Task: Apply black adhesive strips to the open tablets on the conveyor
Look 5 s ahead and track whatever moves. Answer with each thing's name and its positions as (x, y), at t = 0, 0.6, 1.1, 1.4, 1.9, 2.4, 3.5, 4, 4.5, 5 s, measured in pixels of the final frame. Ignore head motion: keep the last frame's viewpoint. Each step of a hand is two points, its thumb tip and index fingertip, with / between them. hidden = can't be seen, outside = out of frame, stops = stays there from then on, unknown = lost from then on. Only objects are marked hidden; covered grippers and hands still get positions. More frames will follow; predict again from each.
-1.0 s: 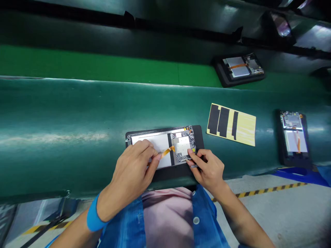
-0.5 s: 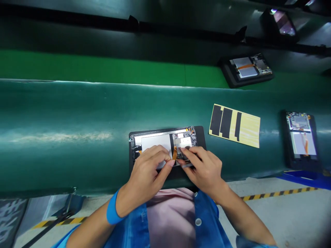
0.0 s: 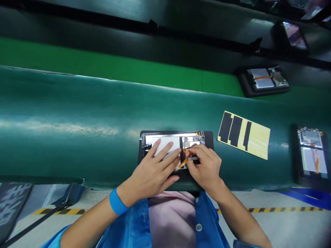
orange flex ribbon cable: (184, 162) (179, 171) (171, 157) (172, 156) (171, 156) (157, 155) (153, 154) (154, 153) (161, 153) (158, 153)
small grey stick tool: (193, 158) (188, 166) (185, 170) (185, 177) (185, 178) (166, 176) (161, 172) (161, 172) (166, 167) hidden
left hand: (178, 175)/(181, 160) (177, 189)/(179, 164) (162, 166)/(165, 173) (161, 157)/(162, 167) (157, 156)/(157, 167) (149, 155)/(150, 163) (143, 159)/(145, 159) (150, 171)/(152, 157) (154, 171)/(155, 155) (156, 171)/(157, 154)
right hand: (192, 155)/(187, 154) (186, 156)/(183, 157) (181, 159)/(181, 156) (182, 167)/(180, 157) (181, 168)/(181, 156) (162, 162)/(160, 159) (159, 159)/(157, 157) (160, 158)/(156, 157) (159, 162)/(157, 155) (159, 167)/(155, 156)

